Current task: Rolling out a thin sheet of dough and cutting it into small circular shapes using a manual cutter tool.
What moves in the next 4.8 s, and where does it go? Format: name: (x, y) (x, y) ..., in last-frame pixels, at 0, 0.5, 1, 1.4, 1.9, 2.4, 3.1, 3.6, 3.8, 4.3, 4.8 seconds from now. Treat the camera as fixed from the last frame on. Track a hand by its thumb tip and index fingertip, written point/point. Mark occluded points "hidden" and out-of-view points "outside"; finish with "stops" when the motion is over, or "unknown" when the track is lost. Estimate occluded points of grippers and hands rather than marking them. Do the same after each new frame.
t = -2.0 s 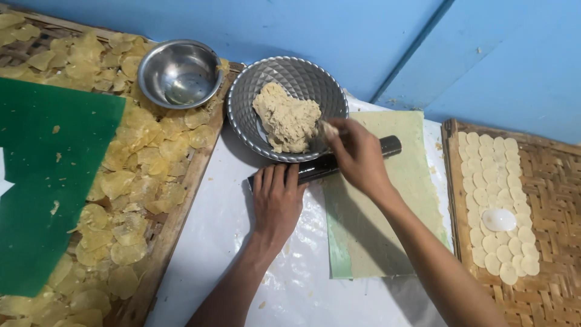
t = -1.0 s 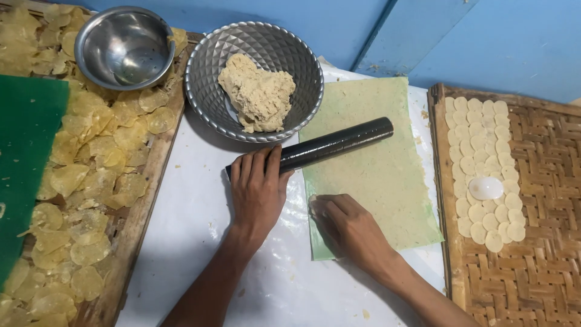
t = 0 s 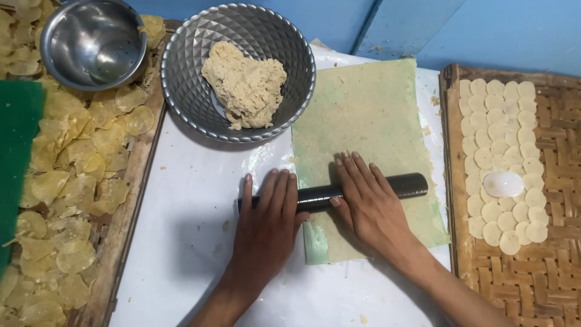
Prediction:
black rolling pin: (332, 196) (328, 172) (340, 200) (333, 181) (340, 198) (347, 206) (344, 203) (336, 184) (338, 192) (342, 204) (349, 222)
left hand: (308, 214)/(293, 178) (299, 191)/(290, 155) (307, 219)/(301, 188) (306, 182)/(285, 150) (298, 214)/(297, 185) (298, 218)/(303, 186) (313, 223)/(295, 176) (307, 186)/(288, 151) (294, 204)/(283, 172) (305, 197)/(285, 163) (304, 240)/(292, 202)
right hand: (331, 199)/(337, 161) (324, 139)/(330, 112) (328, 201)/(331, 165) (322, 154)/(324, 125) (336, 180)/(343, 146) (340, 185)/(345, 152) (338, 176)/(346, 145) (338, 136)/(349, 114) (340, 152)/(355, 129) (343, 173)/(357, 143) (348, 229)/(361, 184)

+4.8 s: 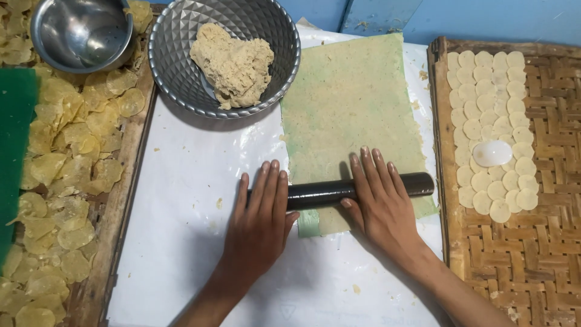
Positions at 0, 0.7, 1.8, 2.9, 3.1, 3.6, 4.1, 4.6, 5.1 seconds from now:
black rolling pin: (340, 193) (342, 186) (348, 219) (344, 176) (348, 190) (338, 152) (351, 181) (348, 199) (353, 216)
left hand: (298, 212)/(284, 175) (291, 204)/(292, 174) (285, 252)/(287, 220) (305, 187)/(279, 149) (311, 214)/(284, 175) (281, 136)/(271, 124) (309, 226)/(286, 187) (298, 170)/(278, 142) (310, 225)/(286, 187)
right hand: (341, 200)/(353, 157) (326, 160)/(335, 134) (338, 244)/(344, 207) (327, 178)/(328, 141) (334, 206)/(339, 169) (319, 120)/(325, 89) (327, 190)/(333, 147) (317, 169)/(329, 132) (332, 226)/(339, 185)

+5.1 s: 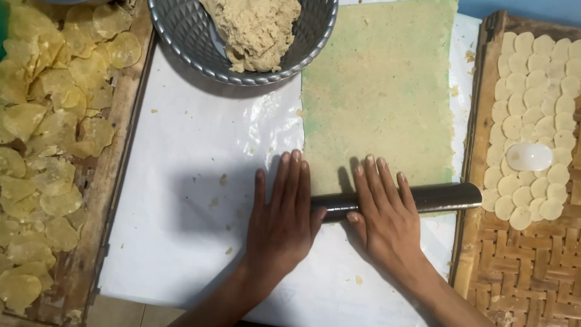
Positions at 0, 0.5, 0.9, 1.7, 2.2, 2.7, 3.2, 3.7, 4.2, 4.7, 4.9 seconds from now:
black rolling pin: (372, 203) (379, 234) (375, 242) (373, 181) (363, 172) (356, 182) (366, 224) (365, 242) (368, 249) (370, 259) (370, 261)
small piece of dough: hidden hidden hidden hidden hidden hidden (297, 220) (301, 238) (336, 222) (367, 209) (362, 215)
left hand: (323, 207)/(304, 164) (308, 271)/(313, 242) (309, 270)/(311, 261) (309, 206)/(308, 176) (301, 187)/(297, 158) (306, 211)/(287, 168) (299, 262)/(292, 242) (298, 263)/(269, 232) (301, 272)/(291, 248) (304, 276)/(298, 253) (305, 278)/(299, 251)
right hand: (348, 211)/(361, 167) (357, 275)/(362, 243) (361, 262)/(367, 228) (358, 231)/(354, 192) (329, 197)/(342, 132) (334, 194)/(347, 147) (351, 268)/(355, 239) (305, 269)/(311, 217) (346, 236)/(329, 216) (370, 210)/(353, 211) (367, 198)/(351, 207)

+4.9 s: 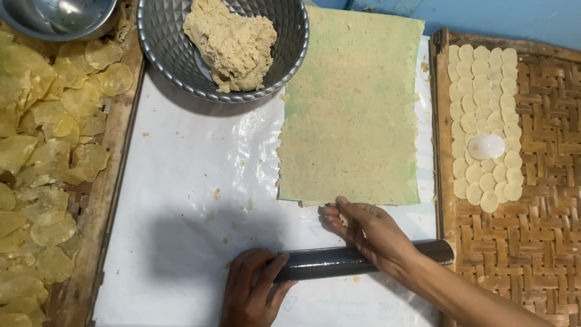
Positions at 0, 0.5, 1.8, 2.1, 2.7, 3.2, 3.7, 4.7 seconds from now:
black rolling pin: (354, 261) (354, 260) (355, 260) (355, 259) (349, 260) (352, 253) (362, 251) (345, 232)
small piece of dough: (342, 218) (332, 221) (313, 232) (307, 176) outside hidden hidden hidden
left hand: (294, 286)/(287, 259) (293, 284)/(285, 257) (294, 280)/(286, 256) (294, 281)/(286, 255) (297, 280)/(287, 254) (311, 270)/(303, 246) (303, 249)/(298, 236) (275, 199)/(270, 195)
right hand: (345, 200)/(331, 211) (330, 205)/(315, 211) (310, 220)/(300, 226) (317, 203)/(312, 220) outside (247, 73)/(247, 66) (285, 139)/(277, 129) (274, 122)/(268, 119)

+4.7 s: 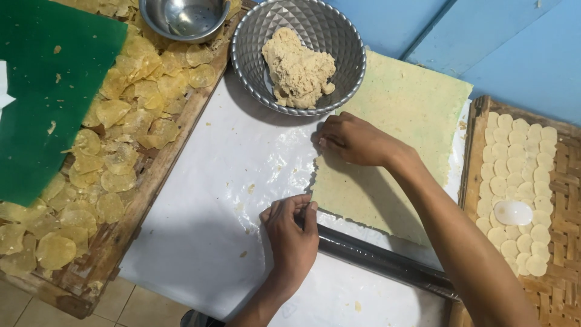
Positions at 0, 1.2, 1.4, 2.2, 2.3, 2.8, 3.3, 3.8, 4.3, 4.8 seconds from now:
black rolling pin: (374, 258) (374, 258) (374, 258) (374, 258) (374, 258) (388, 295) (357, 267) (397, 187) (396, 216) (383, 265)
left hand: (314, 208)/(311, 203) (316, 208)/(312, 204) (317, 209)/(312, 205) (323, 211)/(317, 208) (321, 213)/(314, 209) (350, 298)/(329, 256) (302, 275)/(294, 236) (358, 183)/(357, 157) (361, 227)/(354, 180) (327, 273)/(328, 236)
right hand: (326, 143)/(321, 141) (320, 160)/(319, 161) (311, 172)/(324, 175) (292, 169)/(293, 165) (279, 130)/(285, 130) (350, 162)/(346, 155) (435, 236)/(428, 226) (419, 171)/(427, 156) (401, 233)/(418, 201) (379, 303)/(386, 284)

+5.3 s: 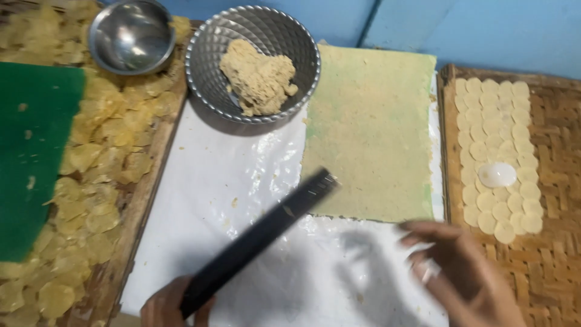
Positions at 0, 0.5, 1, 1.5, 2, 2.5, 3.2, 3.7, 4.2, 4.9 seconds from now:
black rolling pin: (254, 243) (196, 179) stops
green mat covered with thin dough: (369, 133) (369, 133) (356, 140) (384, 188) (372, 213) (387, 219) stops
small white round cutter: (497, 174) (497, 174) (497, 174) (497, 174) (500, 164) (505, 153) (441, 178) (383, 173) (318, 143) (316, 143)
left hand: (224, 288)/(207, 267) (185, 234)/(151, 229) (250, 235)/(232, 218) (285, 139)/(294, 120) (299, 138)/(311, 122) (310, 133)/(314, 130) (287, 117)/(283, 120) (291, 126)/(290, 118) (297, 143)/(309, 132) (298, 143)/(308, 128)
right hand: (398, 255)/(393, 231) outside (363, 60)/(348, 39) (355, 93)/(353, 88) (456, 132)/(482, 106) (499, 159)/(524, 139) (439, 188)/(454, 165) (381, 182)/(391, 157) (325, 153)/(324, 129) (319, 149)/(330, 137)

